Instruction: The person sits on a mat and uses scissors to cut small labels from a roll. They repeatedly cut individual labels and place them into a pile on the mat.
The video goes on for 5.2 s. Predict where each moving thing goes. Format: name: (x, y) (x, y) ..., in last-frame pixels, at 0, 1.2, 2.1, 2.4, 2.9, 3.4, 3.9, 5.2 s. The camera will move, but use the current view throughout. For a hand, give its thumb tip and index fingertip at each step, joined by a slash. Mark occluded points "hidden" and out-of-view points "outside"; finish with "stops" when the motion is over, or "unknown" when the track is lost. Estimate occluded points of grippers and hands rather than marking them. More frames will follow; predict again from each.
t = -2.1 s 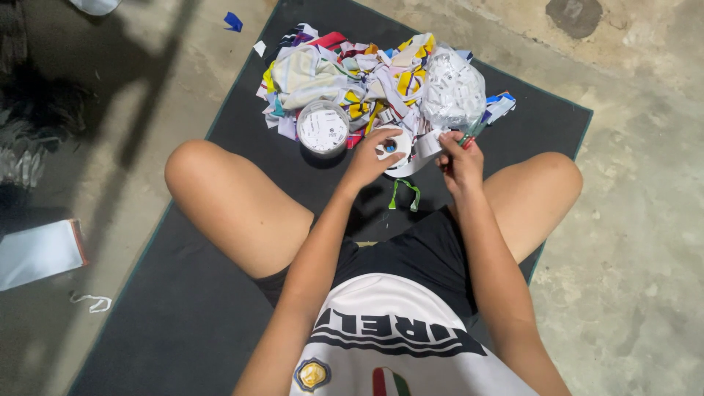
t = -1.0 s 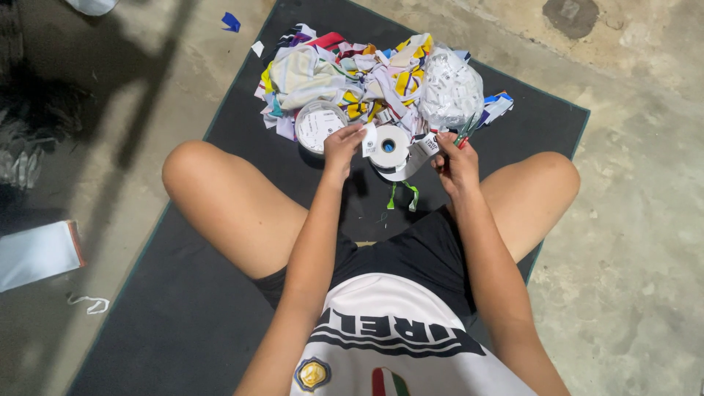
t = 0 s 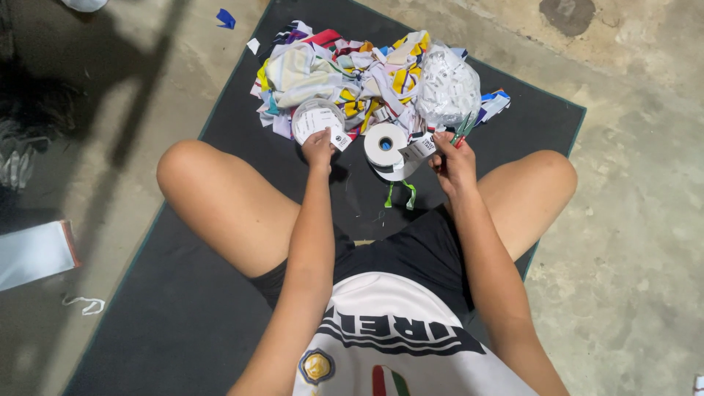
red-handled thread snips: (461, 132) (446, 135) (428, 144) (425, 142) (423, 150) (423, 151) (427, 144) (452, 51)
white label roll: (385, 144) (386, 142) (377, 116) stops
small white printed label: (338, 136) (319, 127) hidden hidden hidden hidden hidden hidden
left hand: (329, 127)/(327, 131) (403, 158)/(404, 152) (338, 160)/(323, 146) (337, 154)/(319, 138) (321, 117)/(316, 116) (308, 127)/(301, 137) (325, 122)/(312, 119) (414, 80)/(421, 46)
right hand: (434, 132)/(439, 134) (421, 139)/(428, 136) (401, 149)/(408, 145) (399, 146)/(405, 143) (397, 152)/(403, 149) (398, 154)/(403, 152) (401, 145)/(406, 142) (427, 57)/(430, 46)

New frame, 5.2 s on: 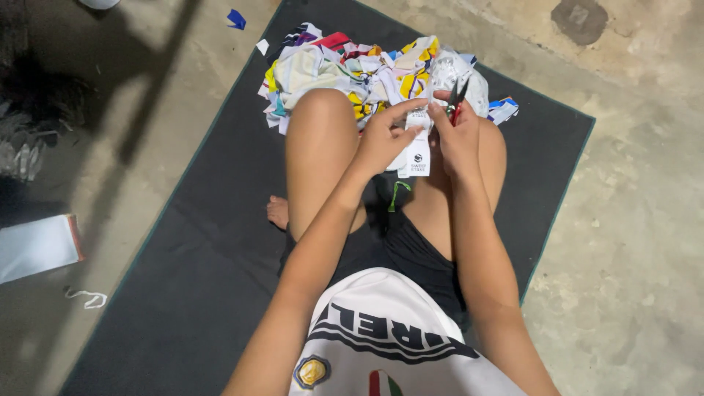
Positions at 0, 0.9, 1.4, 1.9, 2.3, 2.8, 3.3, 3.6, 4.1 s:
red-handled thread snips: (455, 102) (434, 135) (430, 144) stops
small white printed label: (418, 154) (401, 153) (409, 164) stops
left hand: (418, 127)/(426, 98) (400, 143)/(404, 106) (408, 159)/(420, 120) stops
right hand: (432, 106)/(435, 96) (426, 135)/(443, 144) (429, 140)/(440, 149) (428, 143)/(435, 147) (428, 142)/(434, 148) stops

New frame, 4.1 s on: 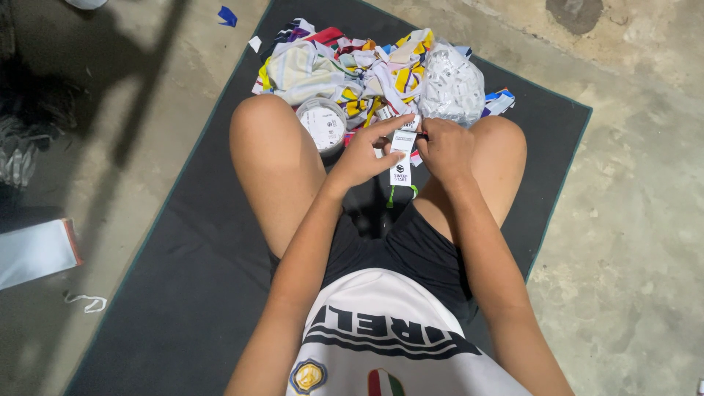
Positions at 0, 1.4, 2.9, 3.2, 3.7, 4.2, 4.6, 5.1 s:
red-handled thread snips: (420, 133) (419, 129) (457, 112) (457, 113) (449, 112) (429, 131) (422, 138) (430, 125)
small white printed label: (400, 158) (397, 156) (326, 121) (324, 122) (324, 122) hidden hidden hidden
small white printed label: hidden hidden hidden hidden hidden (395, 122) (390, 138) (389, 148)
left hand: (403, 155)/(412, 116) (401, 151)/(409, 109) (322, 121)/(311, 118) (310, 122)/(298, 125) (398, 105)/(400, 90) (389, 104)/(390, 82) (393, 127)/(387, 92) (391, 137)/(393, 104)
right hand: (417, 129)/(428, 139) (422, 133)/(426, 131) (428, 116)/(431, 120) (431, 118)/(433, 121) (421, 119)/(425, 122) (402, 143)/(406, 141) (398, 162)/(398, 156) (414, 133)/(424, 134)

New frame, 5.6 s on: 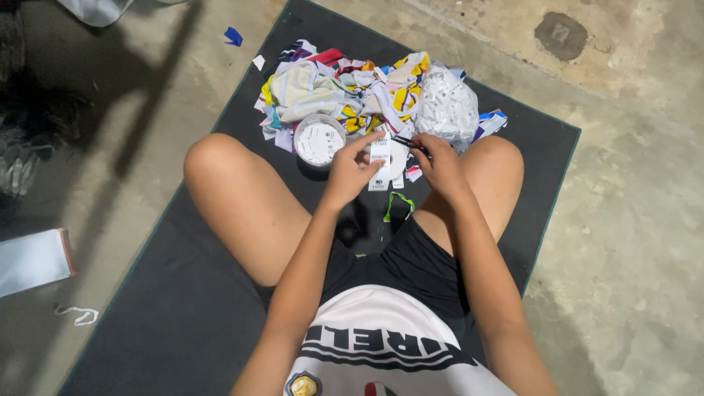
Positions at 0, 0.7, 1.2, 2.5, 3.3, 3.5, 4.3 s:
left hand: (381, 162)/(382, 136) (390, 163)/(389, 130) (391, 165)/(389, 129) stops
right hand: (411, 149)/(410, 140) (420, 151)/(428, 149) (407, 153)/(417, 151) (402, 152)/(415, 154) stops

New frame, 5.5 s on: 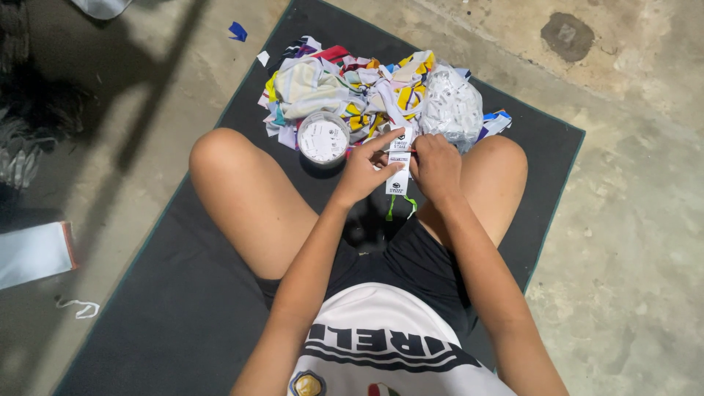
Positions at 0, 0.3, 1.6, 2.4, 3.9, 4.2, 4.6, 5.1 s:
red-handled thread snips: (411, 152) (411, 151) (454, 129) (438, 127) (431, 134) (432, 133) (422, 142) (452, 128)
small white printed label: (398, 174) (395, 172) (361, 142) (325, 133) hidden hidden hidden hidden
left hand: (401, 165)/(401, 131) (397, 162)/(397, 127) (364, 139)/(357, 137) (317, 140)/(311, 143) (410, 125)/(405, 104) (403, 126)/(399, 107) (400, 126)/(390, 101) (398, 138)/(407, 115)
right hand: (409, 155)/(417, 152) (410, 150)/(419, 150) (427, 134)/(431, 136) (412, 132)/(415, 133) (406, 140)/(413, 142) (411, 141)/(418, 142) (404, 155)/(411, 154) (425, 136)/(427, 134)

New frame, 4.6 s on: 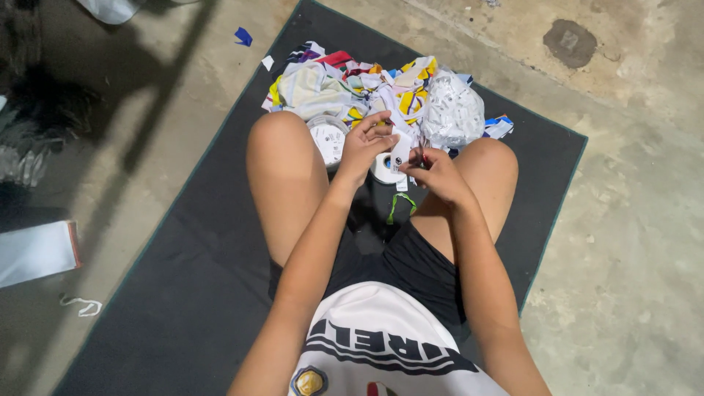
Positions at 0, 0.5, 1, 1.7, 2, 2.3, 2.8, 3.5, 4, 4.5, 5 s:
red-handled thread snips: (420, 155) (450, 141) (466, 135) (454, 140) (451, 143) (455, 141) (469, 137) (421, 164) (433, 153) (478, 138) (475, 136)
left hand: (397, 139)/(388, 114) (396, 150)/(405, 128) (410, 163)/(416, 148) (407, 163)/(408, 139) (404, 169)/(407, 130) (405, 154)/(409, 132) (406, 158)/(406, 160) (404, 185)/(404, 178) (394, 160)/(405, 148) (397, 159)/(401, 148) (400, 161)/(402, 154)
right hand: (401, 168)/(408, 167) (423, 149)/(425, 147) (437, 140)/(438, 142) (424, 155)/(425, 155) (420, 160)/(422, 159) (424, 154)/(424, 154) (445, 133)/(448, 137) (410, 176)/(412, 168) (417, 162)/(419, 160) (451, 137)/(452, 138) (446, 139)/(445, 140)

